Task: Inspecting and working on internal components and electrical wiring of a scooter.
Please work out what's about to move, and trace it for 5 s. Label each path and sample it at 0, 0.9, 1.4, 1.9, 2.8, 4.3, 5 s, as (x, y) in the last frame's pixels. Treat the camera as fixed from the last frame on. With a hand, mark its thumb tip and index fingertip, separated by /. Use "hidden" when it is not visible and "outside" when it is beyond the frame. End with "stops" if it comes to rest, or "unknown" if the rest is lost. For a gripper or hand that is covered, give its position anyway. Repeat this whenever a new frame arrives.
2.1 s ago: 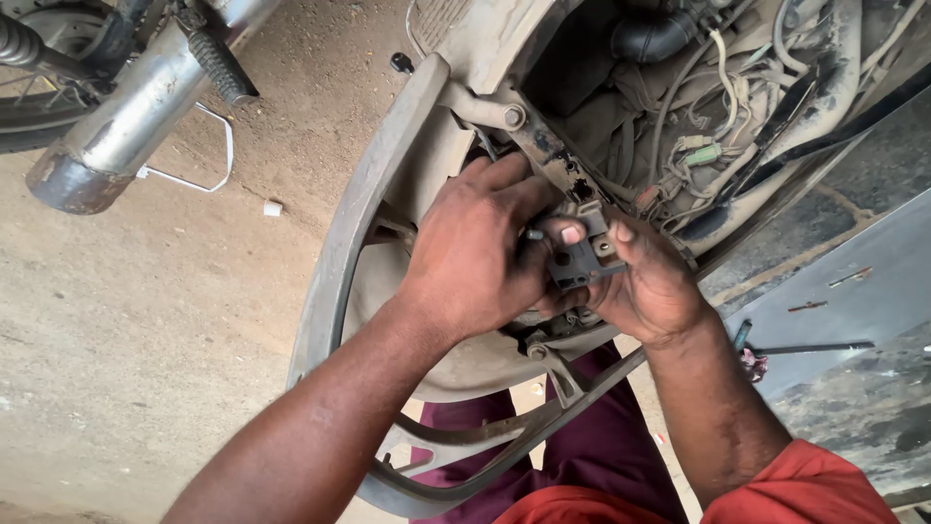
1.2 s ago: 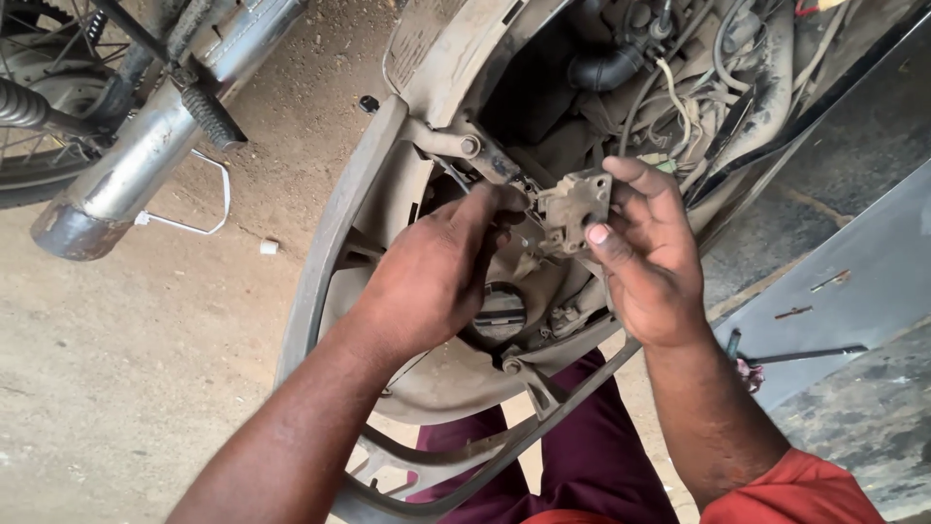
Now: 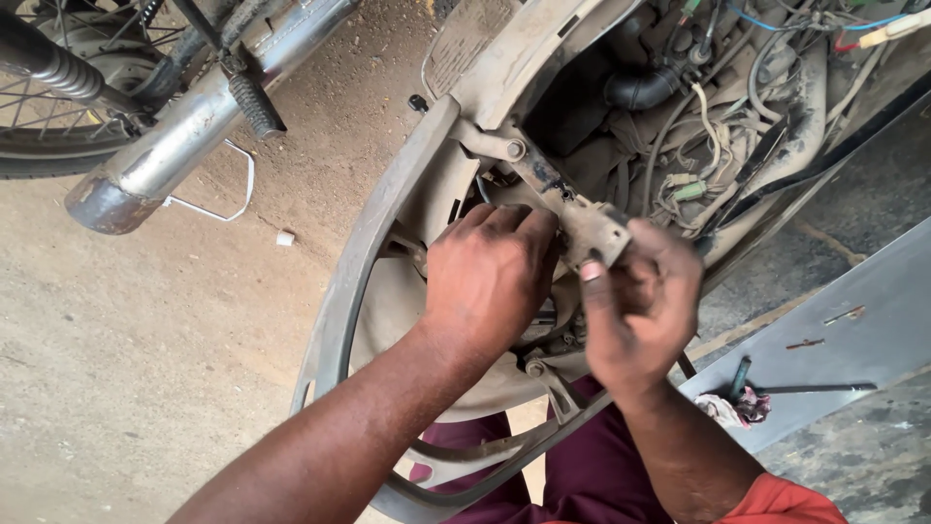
metal seat latch: (592, 233) (585, 226) (565, 237) (564, 235) (556, 236) (571, 241) (573, 236)
left hand: (553, 248)/(537, 237) (534, 251)/(533, 208) (502, 258)/(516, 230) (514, 254)/(518, 237) (513, 243)/(511, 222) (544, 258)/(572, 179) (543, 226)/(565, 187)
right hand: (595, 265)/(645, 226) (585, 257)/(608, 170) (591, 259)/(577, 191) (580, 251)/(563, 191) (569, 214)/(550, 203) (597, 238)/(609, 209) (605, 246)/(604, 222)

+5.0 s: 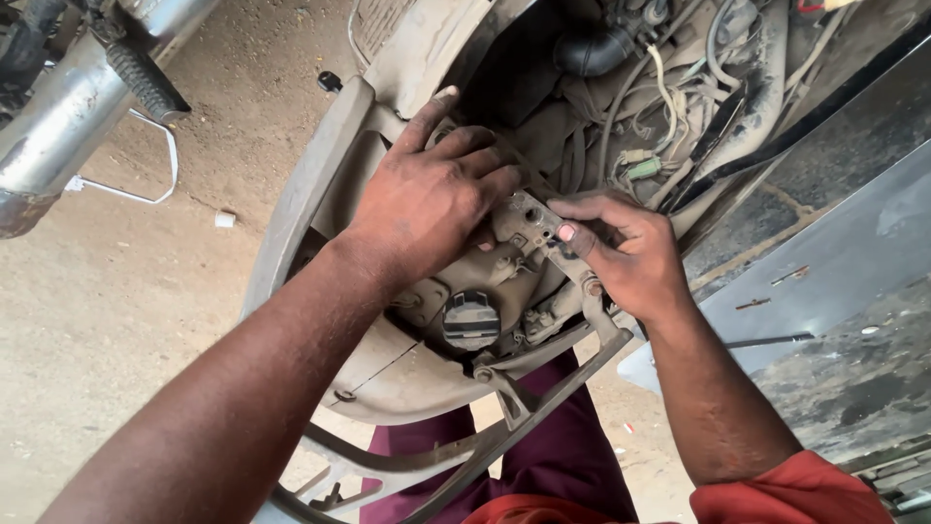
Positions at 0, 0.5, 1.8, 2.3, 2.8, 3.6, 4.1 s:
metal seat latch: (525, 223) (528, 224) (510, 220) (497, 239) (484, 258) stops
short rusty bolt: (752, 303) (752, 303) hidden (706, 309) (668, 303) (503, 280) (506, 266)
left hand: (491, 215)/(513, 170) (496, 208)/(516, 168) (474, 239)/(504, 170) unknown
right hand: (559, 232)/(557, 206) (565, 233)/(564, 209) (620, 269)/(629, 248) (702, 312)/(735, 307) (762, 335)/(783, 324) (507, 291)/(507, 298) (499, 278)/(503, 279)

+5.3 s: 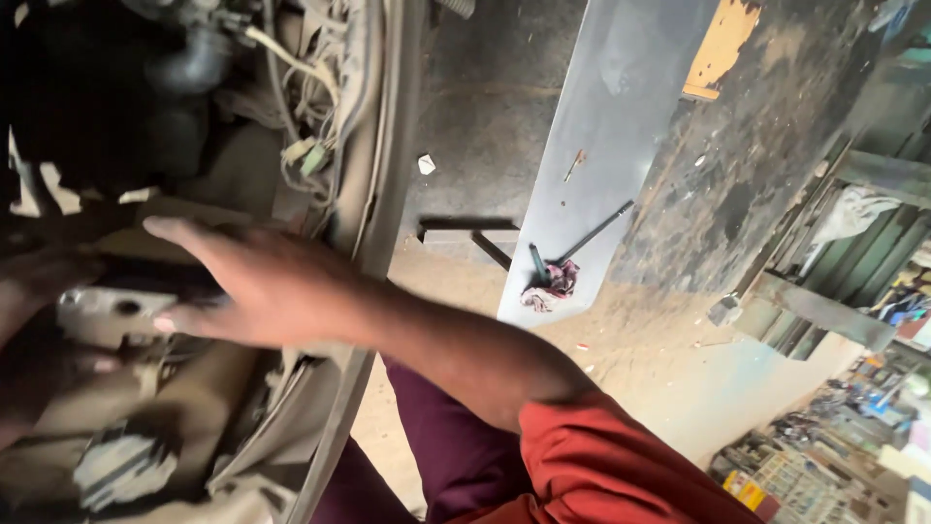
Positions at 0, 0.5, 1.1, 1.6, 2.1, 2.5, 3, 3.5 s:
metal seat latch: (113, 317) (42, 382) (305, 214) (358, 169) (368, 168) (343, 175) (349, 168) (411, 170)
thin metal pin with orange end: (573, 164) (576, 172) (188, 267) hidden hidden hidden hidden hidden
left hand: (164, 328)/(142, 239) (180, 321)/(166, 239) (116, 331)/(80, 246) (132, 323)/(94, 228) (127, 313)/(91, 222) (127, 329)/(94, 229) (123, 317)/(65, 227) outside
right hand: (177, 321)/(174, 230) (570, 181)/(575, 184) (263, 255)/(246, 242) (70, 299)/(46, 295) (109, 280)/(67, 264) (106, 273)/(84, 267) (133, 284)/(137, 237) (167, 257)/(156, 233)

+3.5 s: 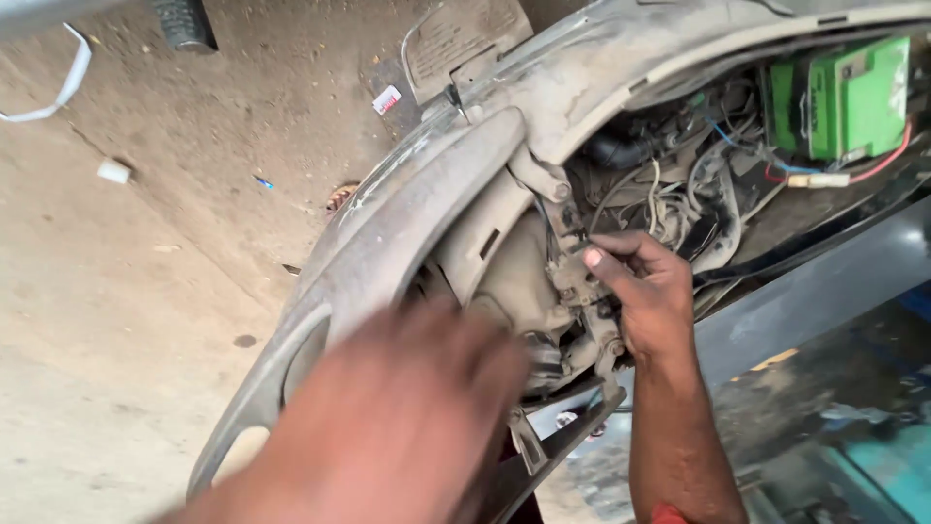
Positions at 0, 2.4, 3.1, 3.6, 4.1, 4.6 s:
metal seat latch: (577, 277) (308, 219) (387, 261) (344, 261) (323, 260) (333, 264)
right hand: (592, 259)/(597, 242) (632, 361)/(635, 375) (556, 240)/(550, 245) (541, 238)/(532, 243) stops

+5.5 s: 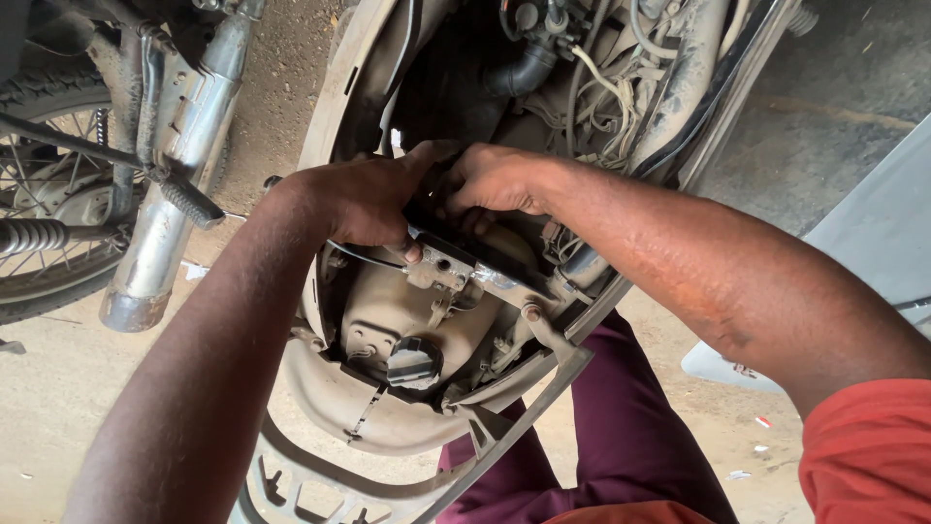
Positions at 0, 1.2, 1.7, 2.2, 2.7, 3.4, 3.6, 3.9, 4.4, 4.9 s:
metal seat latch: (439, 269) (444, 256) (453, 248) (448, 242) (444, 235) (456, 228) stops
left hand: (422, 268)/(441, 144) (422, 255)/(435, 144) (420, 255)/(433, 149) (418, 252)/(434, 151) (419, 253)/(435, 154) (415, 253)/(426, 164) (415, 253)/(426, 166) (417, 253)/(426, 168) stops
right hand: (444, 215)/(439, 213) (443, 212)/(432, 189) (453, 209)/(439, 190) (451, 210)/(434, 190) (454, 208)/(436, 196) (454, 207)/(437, 194) (452, 204)/(440, 190) (452, 207)/(436, 183) (453, 206)/(441, 189) (449, 199)/(440, 169)

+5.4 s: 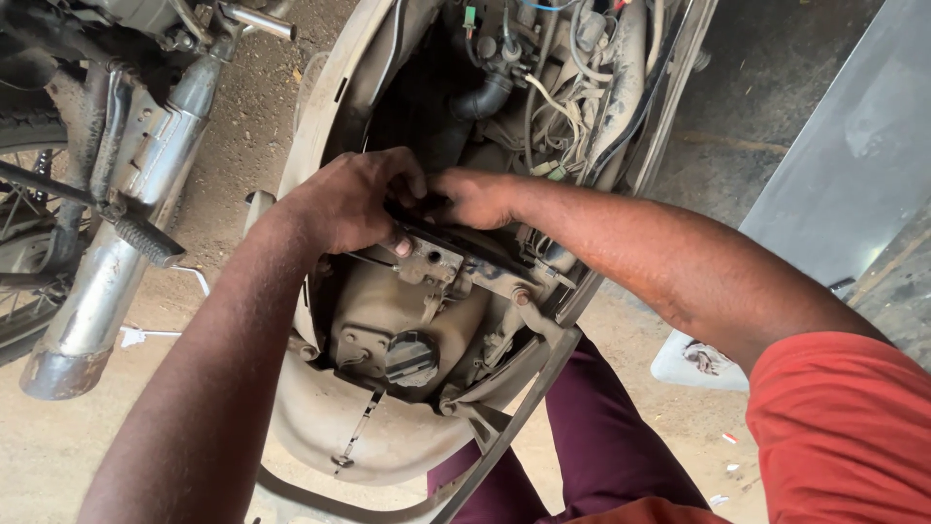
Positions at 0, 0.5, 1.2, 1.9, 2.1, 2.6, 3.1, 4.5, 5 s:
left hand: (405, 256)/(413, 196) (407, 257)/(411, 231) (405, 255)/(407, 229) (407, 252)/(404, 230) (409, 248)/(408, 228) (403, 239)/(406, 230) (402, 244)/(403, 231) stops
right hand: (432, 224)/(417, 204) (435, 222)/(415, 201) (435, 221)/(415, 203) (436, 219)/(411, 197) (432, 216)/(414, 192) (440, 209)/(426, 195) (444, 213)/(420, 197) stops

